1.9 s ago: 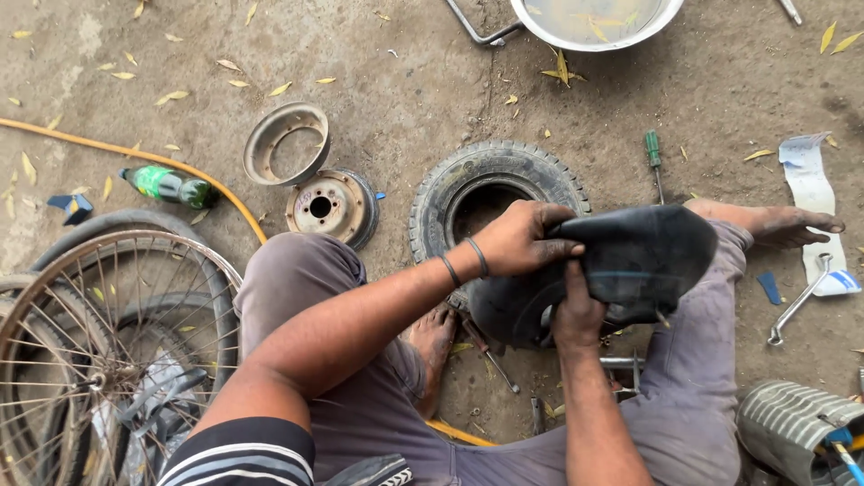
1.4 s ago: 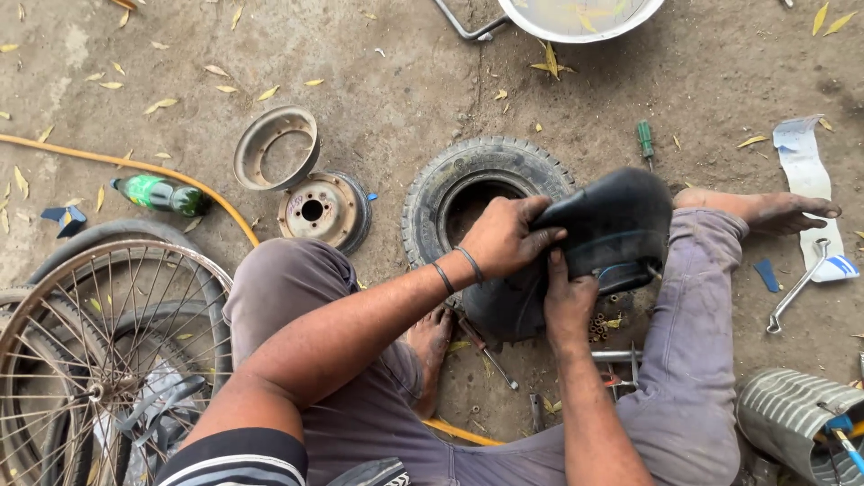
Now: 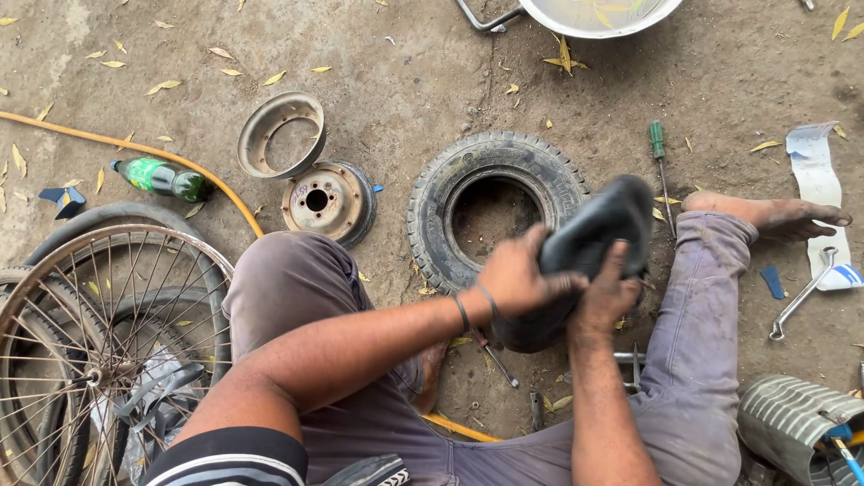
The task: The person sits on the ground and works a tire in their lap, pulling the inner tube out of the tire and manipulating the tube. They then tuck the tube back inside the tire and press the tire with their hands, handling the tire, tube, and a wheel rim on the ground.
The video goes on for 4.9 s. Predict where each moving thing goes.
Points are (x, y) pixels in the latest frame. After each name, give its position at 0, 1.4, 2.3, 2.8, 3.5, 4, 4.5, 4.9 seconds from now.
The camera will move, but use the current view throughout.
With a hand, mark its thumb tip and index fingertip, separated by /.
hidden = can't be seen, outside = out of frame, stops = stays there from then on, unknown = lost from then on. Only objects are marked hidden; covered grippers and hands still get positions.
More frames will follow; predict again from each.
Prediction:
black rubber inner tube: (581, 259) (574, 259) (588, 256) (588, 265) (571, 269) (558, 270) (644, 281) (667, 289)
left hand: (577, 278)/(551, 241) (576, 261)/(561, 232) (584, 265)/(567, 226) (582, 280)/(572, 233) (571, 266)/(572, 242) (559, 279)/(562, 246) (540, 319)/(561, 293) (500, 297)/(485, 261)
right hand: (622, 245)/(606, 240) (611, 250)/(601, 240) (629, 252)/(622, 241) (643, 249)/(629, 240) (644, 259)/(612, 229) (636, 254)/(606, 231) (741, 284)/(703, 252) (757, 295)/(722, 270)

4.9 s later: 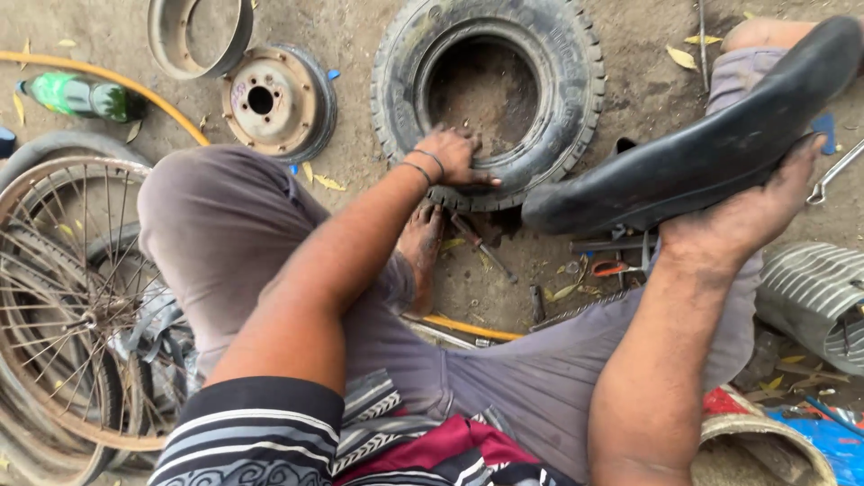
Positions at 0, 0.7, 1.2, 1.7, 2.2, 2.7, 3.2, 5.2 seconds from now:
black rubber inner tube: (695, 155) (681, 151) (668, 150) (679, 147) (577, 103) (494, 130) (528, 130) (562, 166)
small worn black tire: (486, 94) (486, 93) (486, 91) (485, 95) (448, 171) (449, 171) (452, 170) (474, 191)
left hand: (495, 186)/(475, 145) (515, 190)/(498, 171) (530, 189)/(526, 144) (531, 191)/(522, 167) (421, 268)/(439, 247) (425, 266)/(427, 241) (438, 268)/(454, 234) (534, 114)/(535, 111)
right hand: (817, 150)/(774, 121) (787, 145)/(751, 106) (781, 138)/(743, 98) (795, 131)/(754, 107) (468, 181)/(489, 151) (458, 184)/(455, 162) (465, 222)/(482, 200) (456, 211)/(461, 205)

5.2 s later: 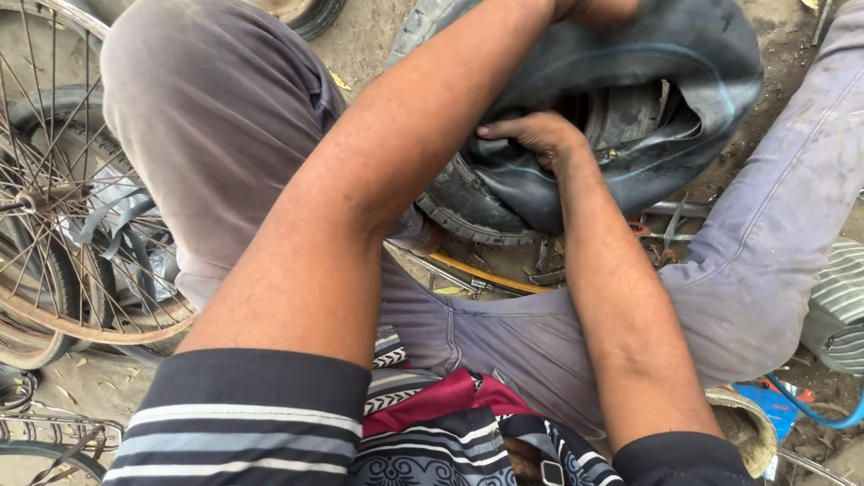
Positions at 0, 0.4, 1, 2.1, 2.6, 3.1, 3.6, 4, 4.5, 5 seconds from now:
black rubber inner tube: (621, 101) (646, 130) (623, 130) (601, 140) (598, 137) (598, 128) (606, 77) (607, 88) (623, 92) (617, 105)
small worn black tire: (513, 115) (513, 115) (513, 115) (523, 105) (525, 106) (531, 126) stops
left hand: (607, 25)/(607, 22) (679, 52)/(690, 50) (693, 57)/(726, 55) outside outside unknown
right hand: (483, 134)/(487, 127) (475, 143)/(480, 133) (456, 130)/(478, 113) (458, 119)/(461, 132) (479, 115)/(478, 110) (425, 130)/(445, 128) (469, 138)/(489, 99) (470, 131)/(491, 110) (493, 84)/(510, 90) (464, 119)/(486, 95)

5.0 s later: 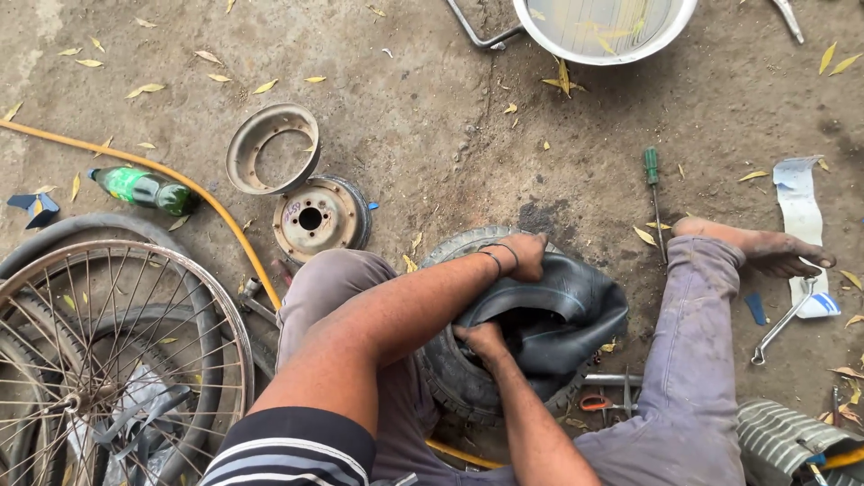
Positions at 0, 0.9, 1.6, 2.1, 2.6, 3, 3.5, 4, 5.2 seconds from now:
black rubber inner tube: (553, 308) (559, 322) (522, 283) (528, 315) (532, 331) (520, 327) (521, 325) (517, 331) (484, 324)
left hand: (537, 271)/(541, 248) (558, 277)/(575, 266) (511, 243)/(513, 236) (547, 274)/(565, 262) (556, 310)/(568, 318) (523, 290)/(535, 290) (531, 278)/(538, 279) (496, 323)/(511, 301) (487, 292)/(482, 257)
right hand: (447, 322)/(461, 304) (445, 311)/(463, 305) (447, 335)/(476, 307) (440, 340)/(451, 333) (474, 301)/(506, 293) (457, 315)/(457, 328) (482, 292)/(483, 300) (443, 309)/(455, 313) (491, 288)/(513, 266)

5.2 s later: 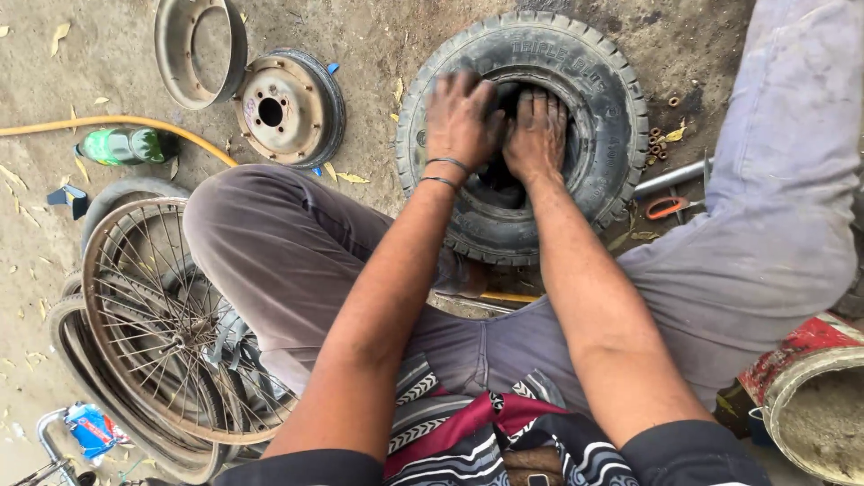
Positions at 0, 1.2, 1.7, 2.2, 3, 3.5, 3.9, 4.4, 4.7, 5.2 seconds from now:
black rubber inner tube: (506, 155) (522, 118) (516, 120) (522, 133) (506, 95) (476, 43) (485, 62) (485, 35) (510, 45) (508, 45)
small worn black tire: (520, 138) (519, 132) (524, 137) (529, 143) (512, 107) (482, 65) (485, 73) (492, 44) (492, 54) (513, 57)
left hand: (500, 114)/(481, 71) (467, 104)/(432, 35) (469, 93)/(437, 24) (474, 97)/(434, 31) (372, 58)/(371, 79) (508, 73)/(505, 42) (514, 117)/(496, 94) (532, 81)/(538, 39) (512, 107)/(505, 84) (521, 109)/(488, 109)
right hand: (501, 107)/(522, 66) (482, 135)/(505, 143) (477, 100)/(471, 106) (466, 78)/(473, 81) (400, 91)/(416, 87) (490, 98)/(500, 78) (570, 75)/(627, 100) (573, 14)/outside (558, 59)/(581, 40) (555, 43)/(575, 43)

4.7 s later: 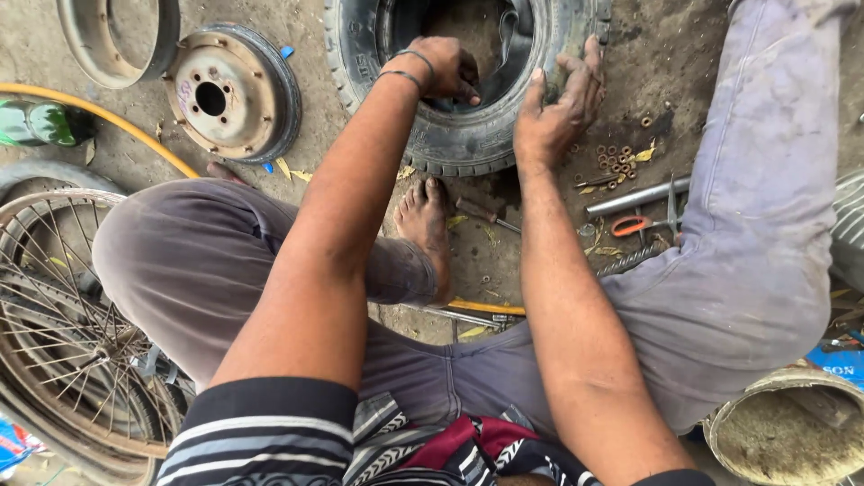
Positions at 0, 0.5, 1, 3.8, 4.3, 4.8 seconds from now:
black rubber inner tube: (486, 40) (483, 39) (466, 5) (464, 13) stops
small worn black tire: (466, 47) (484, 52) (463, 29) (451, 26) stops
left hand: (486, 108)/(479, 81) (493, 110)/(459, 106) (469, 109)/(466, 81) unknown
right hand: (538, 64)/(563, 47) (536, 47)/(557, 49) (512, 53)/(531, 40) (620, 162)/(630, 159) (599, 152)/(607, 149) (569, 152)/(577, 147)

